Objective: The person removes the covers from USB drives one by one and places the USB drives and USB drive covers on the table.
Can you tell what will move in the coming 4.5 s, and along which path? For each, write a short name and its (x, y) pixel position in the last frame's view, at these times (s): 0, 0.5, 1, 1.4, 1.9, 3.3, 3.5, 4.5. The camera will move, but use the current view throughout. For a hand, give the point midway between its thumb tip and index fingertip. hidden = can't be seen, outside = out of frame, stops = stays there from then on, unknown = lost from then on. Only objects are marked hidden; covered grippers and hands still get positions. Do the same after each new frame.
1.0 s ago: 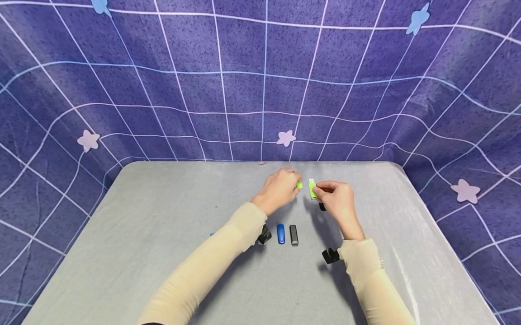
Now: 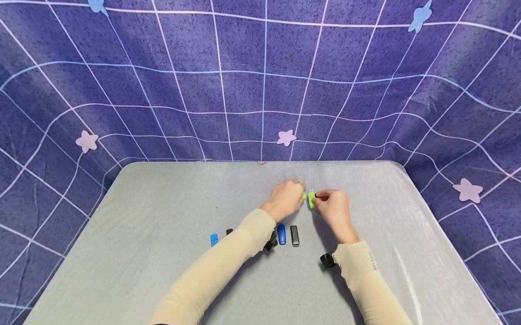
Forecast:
left hand: (296, 196) (296, 200) (295, 199) (295, 198) (295, 198) (235, 251) (221, 248) (208, 244)
right hand: (310, 197) (308, 202) (308, 202) (307, 202) (305, 200) (289, 238) stops

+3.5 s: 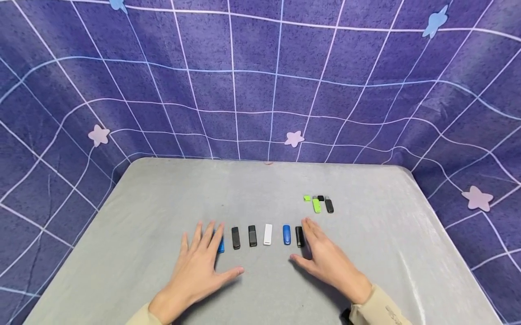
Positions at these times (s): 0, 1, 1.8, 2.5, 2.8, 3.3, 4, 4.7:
black USB drive: (300, 238) (300, 236) (316, 234) (306, 229) (298, 239) (299, 246) (295, 252) (296, 252)
black USB cap: (299, 228) (298, 229) (306, 229) (295, 223) (287, 236) (287, 244) (281, 250) (282, 248)
left hand: (228, 246) (215, 240) (231, 237) (271, 226) (285, 231) (282, 252) (280, 257) (274, 257)
right hand: (292, 238) (294, 237) (307, 235) (299, 232) (292, 240) (283, 249) (278, 258) (279, 259)

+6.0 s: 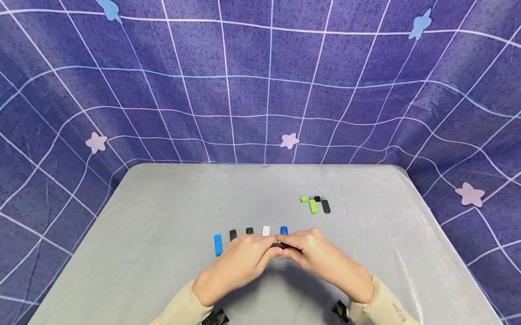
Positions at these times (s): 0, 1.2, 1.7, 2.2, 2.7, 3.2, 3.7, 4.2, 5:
black USB drive: (287, 246) (292, 252) (303, 237) (311, 220) (311, 213) (311, 205) (307, 197) (306, 192) (302, 190)
black USB cap: (275, 245) (278, 249) (253, 238) (252, 228) (262, 219) (271, 208) (279, 194) (284, 187) (284, 184)
left hand: (272, 254) (272, 257) (255, 244) (253, 230) (260, 218) (268, 208) (276, 195) (280, 187) (280, 185)
right hand: (268, 249) (275, 259) (289, 238) (303, 220) (305, 213) (306, 202) (304, 196) (302, 189) (298, 189)

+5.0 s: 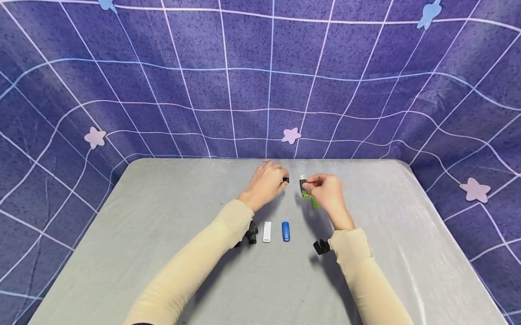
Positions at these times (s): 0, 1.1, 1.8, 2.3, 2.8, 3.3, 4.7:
black USB drive: (304, 186) (299, 197) (296, 199) stops
black USB cap: (286, 180) (288, 191) (290, 193) stops
left hand: (282, 181) (284, 191) (284, 194) (286, 195) (286, 194) (286, 195) (257, 222)
right hand: (300, 185) (295, 196) (292, 198) (292, 199) (293, 200) (299, 198) (306, 223)

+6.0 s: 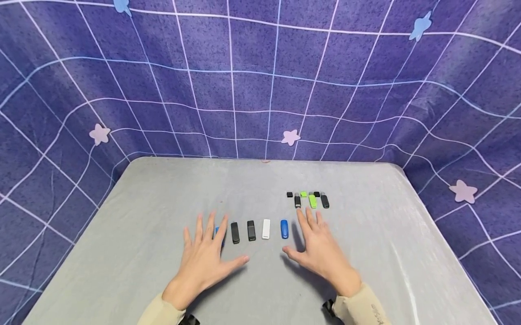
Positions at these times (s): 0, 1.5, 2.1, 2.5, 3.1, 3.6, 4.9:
dark blue USB drive: (284, 231) (289, 234) (289, 236) (291, 233) (295, 226) (294, 225) (281, 226)
dark blue USB cap: (284, 222) (287, 228) (283, 232) (283, 229) (285, 222) (283, 223) (271, 223)
left hand: (232, 236) (211, 239) (215, 237) (224, 236) (247, 224) (266, 215) (263, 233)
right hand: (286, 228) (281, 236) (280, 240) (280, 236) (282, 229) (282, 227) (269, 229)

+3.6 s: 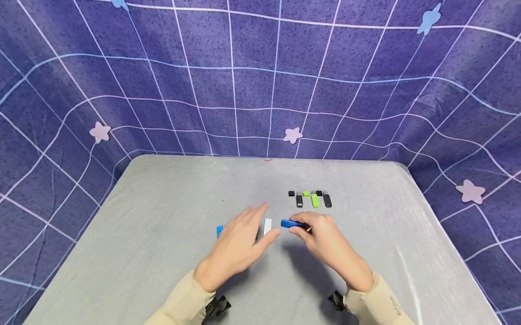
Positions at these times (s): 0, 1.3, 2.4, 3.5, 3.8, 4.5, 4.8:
dark blue USB drive: (296, 225) (283, 226) (283, 233) (312, 216) (308, 213) (298, 202) (296, 196)
dark blue USB cap: (284, 223) (272, 222) (275, 231) (251, 216) (257, 212) (264, 199) (266, 194)
left hand: (267, 216) (264, 233) (268, 239) (251, 214) (254, 210) (260, 200) (262, 194)
right hand: (283, 227) (270, 229) (270, 241) (303, 217) (299, 214) (291, 201) (291, 194)

